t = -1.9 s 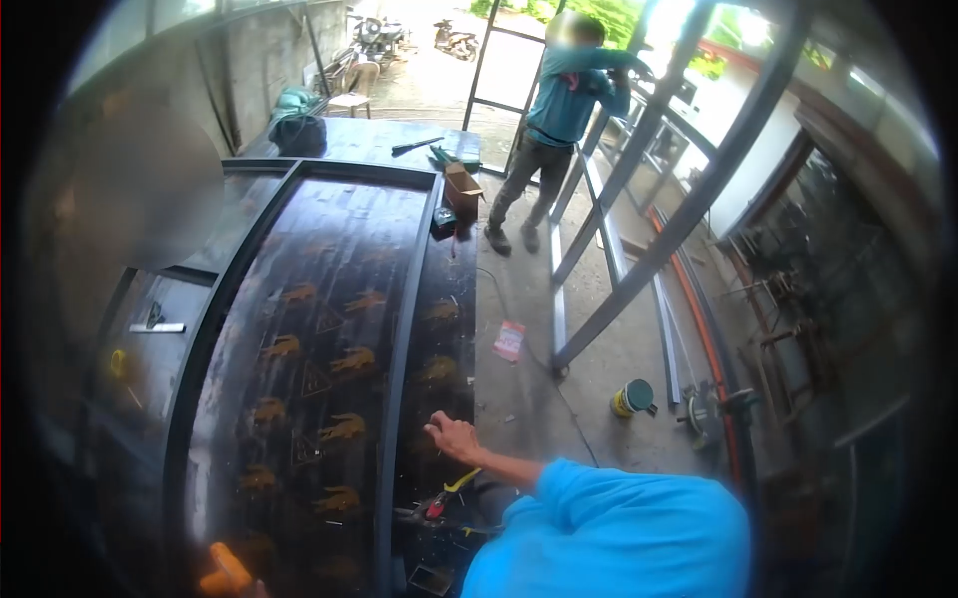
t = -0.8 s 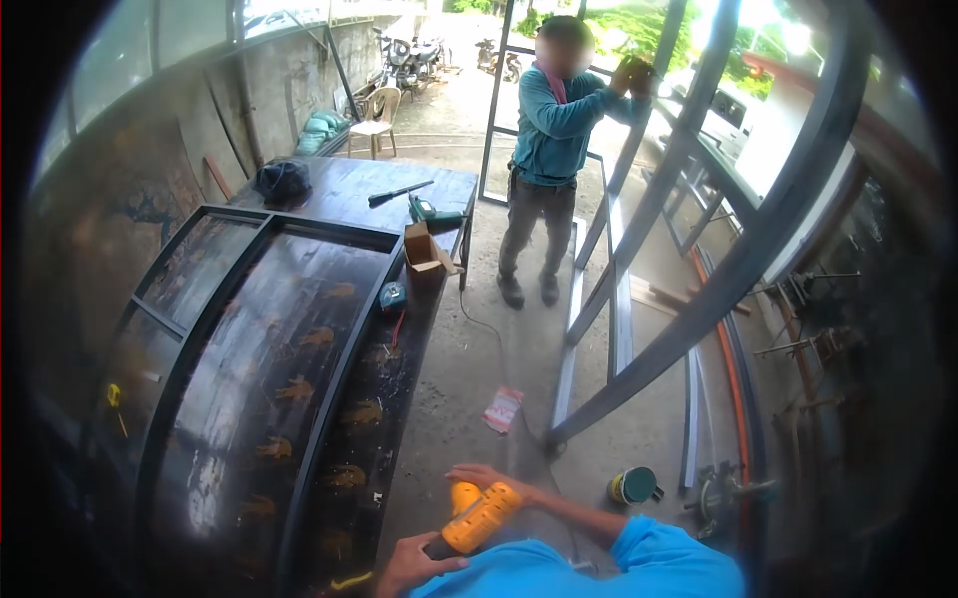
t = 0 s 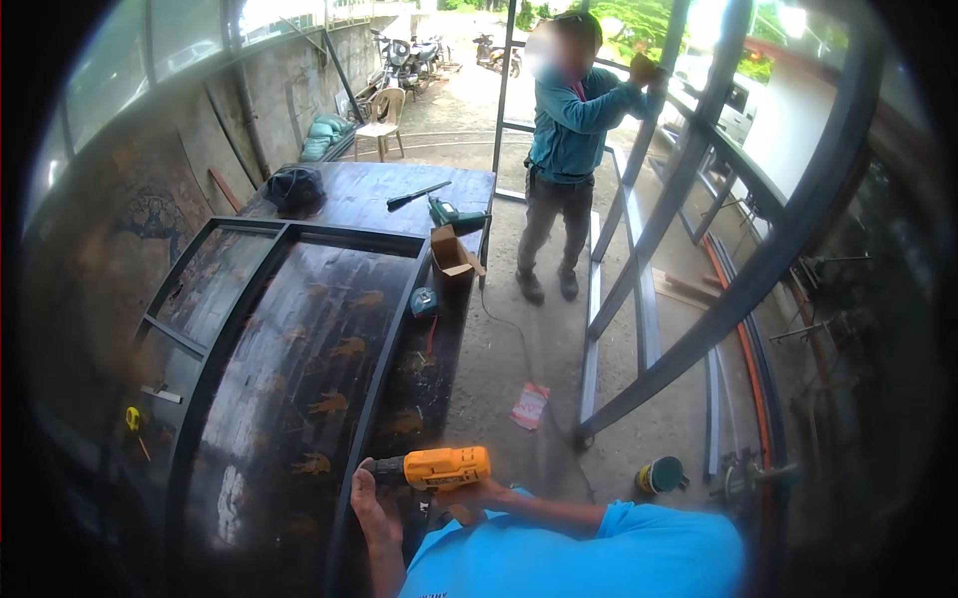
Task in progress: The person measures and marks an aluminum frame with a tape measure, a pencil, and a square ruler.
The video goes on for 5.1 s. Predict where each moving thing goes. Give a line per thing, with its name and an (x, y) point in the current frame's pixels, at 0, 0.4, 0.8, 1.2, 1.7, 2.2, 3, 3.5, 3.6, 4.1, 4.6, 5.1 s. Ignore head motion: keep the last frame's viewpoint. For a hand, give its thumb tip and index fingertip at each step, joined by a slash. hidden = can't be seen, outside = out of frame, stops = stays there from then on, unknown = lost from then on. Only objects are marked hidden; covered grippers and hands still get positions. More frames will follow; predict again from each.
orange cordless drill: (443, 469) (418, 428) (324, 367) (320, 355) (328, 348) stops
left hand: (360, 469)/(374, 458) (338, 466)/(335, 459) (424, 579)/(425, 583) (465, 577)/(471, 581) outside outside outside outside outside outside unknown
right hand: (437, 501)/(428, 481) (428, 472)/(413, 457) (340, 370)/(310, 355) (334, 353)/(308, 339) (377, 555)/(365, 549) (410, 595)/(381, 591) (421, 595)/(391, 585) outside outside outside outside outside

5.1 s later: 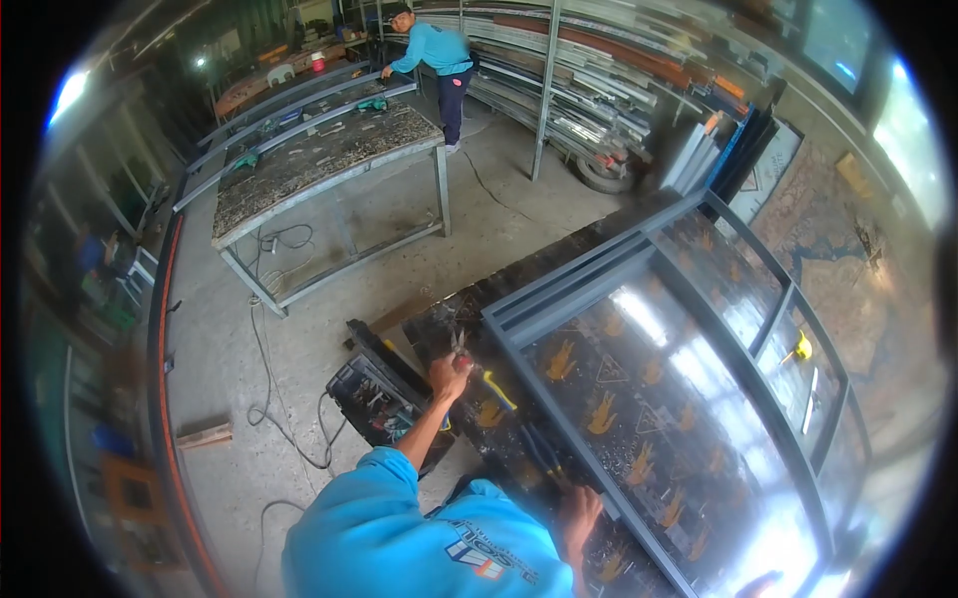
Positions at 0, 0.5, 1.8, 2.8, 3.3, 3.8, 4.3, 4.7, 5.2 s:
left hand: (471, 367)/(456, 355) (535, 342)/(529, 323) (538, 333)/(526, 323) unknown
right hand: (569, 503)/(579, 492) (635, 565)/(635, 568) (560, 434)/(568, 422) unknown

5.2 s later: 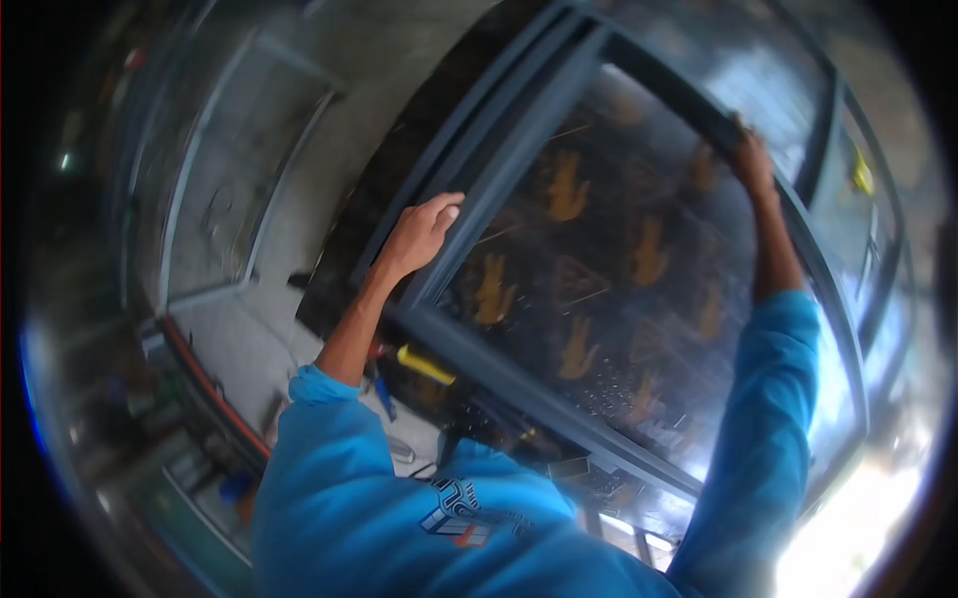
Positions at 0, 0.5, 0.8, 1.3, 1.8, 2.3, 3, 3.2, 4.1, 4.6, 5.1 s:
short dark gray aluminum bar: (506, 167) (479, 183) (486, 169) (486, 173) (495, 196) (581, 267) (662, 491) (693, 532) (748, 552) (772, 529) (803, 494)
left hand: (460, 216)/(452, 190) (387, 276)/(344, 258) (388, 292)/(352, 254) (383, 289)/(350, 249) (384, 296)/(355, 256) (388, 294)/(357, 255) (454, 336)/(426, 310) (620, 509)/(625, 496) (707, 563)/(713, 556) (725, 543)/(723, 532) (672, 519)/(669, 509)
right hand: (733, 146)/(733, 116) (379, 288)/(448, 234) (407, 272)/(422, 246) (423, 277)/(434, 269) (452, 304)/(462, 291) (537, 406)/(547, 380) (617, 543)/(613, 519) (606, 576)/(630, 559) (668, 587)/(692, 573) (723, 560)/(743, 544) (761, 518)/(780, 501)

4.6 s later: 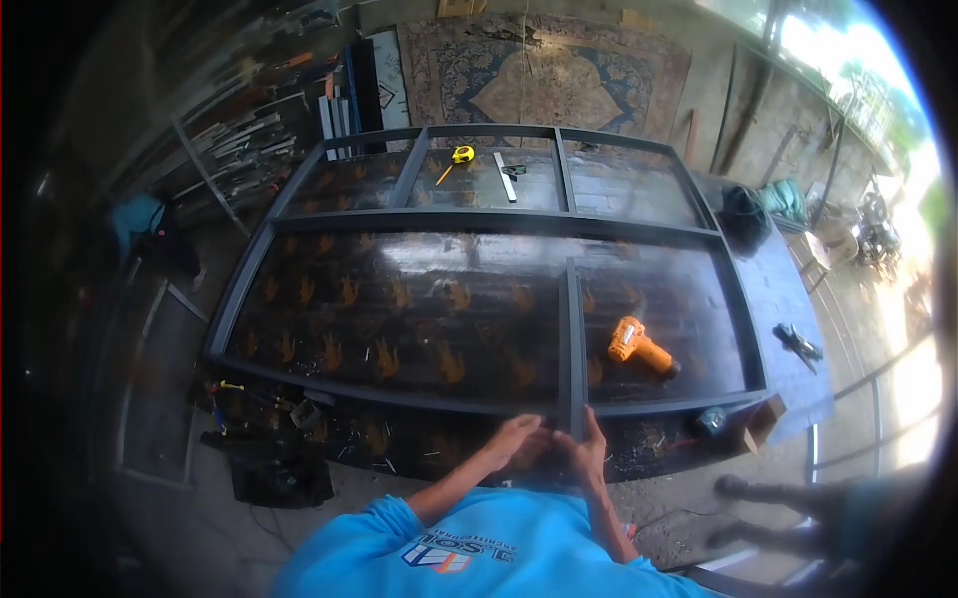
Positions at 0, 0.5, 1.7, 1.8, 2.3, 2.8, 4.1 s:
short dark gray aluminum bar: (572, 351) (596, 308) (584, 315) stops
left hand: (537, 419)/(543, 421) (492, 463)/(482, 458) stops
right hand: (558, 434)/(581, 406) (581, 372)/(598, 345) (585, 367)/(590, 353) (582, 370)/(588, 353) (585, 374)/(591, 351) (583, 369)/(589, 350) (578, 396)/(596, 360)

